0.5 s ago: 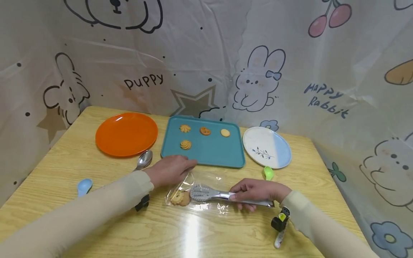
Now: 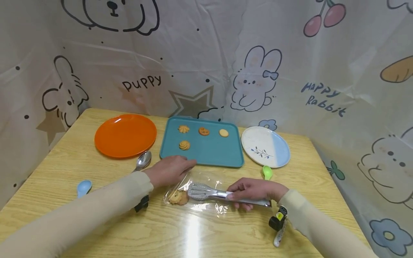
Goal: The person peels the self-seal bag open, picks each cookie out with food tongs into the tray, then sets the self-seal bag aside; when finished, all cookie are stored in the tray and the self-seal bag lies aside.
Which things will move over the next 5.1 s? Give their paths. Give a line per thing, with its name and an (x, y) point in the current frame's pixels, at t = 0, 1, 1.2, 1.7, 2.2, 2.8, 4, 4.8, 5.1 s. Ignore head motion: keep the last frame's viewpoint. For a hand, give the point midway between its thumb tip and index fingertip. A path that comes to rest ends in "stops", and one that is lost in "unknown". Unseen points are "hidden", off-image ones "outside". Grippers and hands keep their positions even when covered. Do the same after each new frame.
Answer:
metal food tongs: (223, 195) (227, 195) (224, 192) (223, 194) (221, 196) (233, 194) (284, 186) (234, 157) (240, 154)
round golden-brown cookie: (183, 199) (183, 199) (183, 199) (183, 199) (183, 199) (196, 196) (242, 171) (203, 148) (203, 150)
right hand: (230, 199) (233, 198) (229, 196) (230, 198) (228, 199) (240, 198) (283, 190) (235, 161) (241, 160)

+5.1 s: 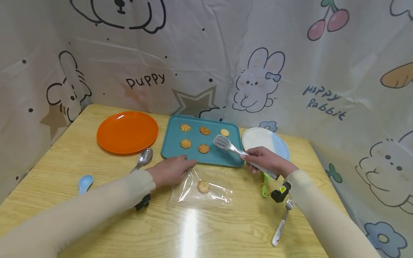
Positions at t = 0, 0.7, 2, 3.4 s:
metal food tongs: (241, 154) (268, 195) (248, 194) (271, 162)
pale round patterned cookie: (204, 186) (204, 186) (210, 184) (223, 151)
right hand: (242, 160) (271, 199) (253, 199) (269, 167)

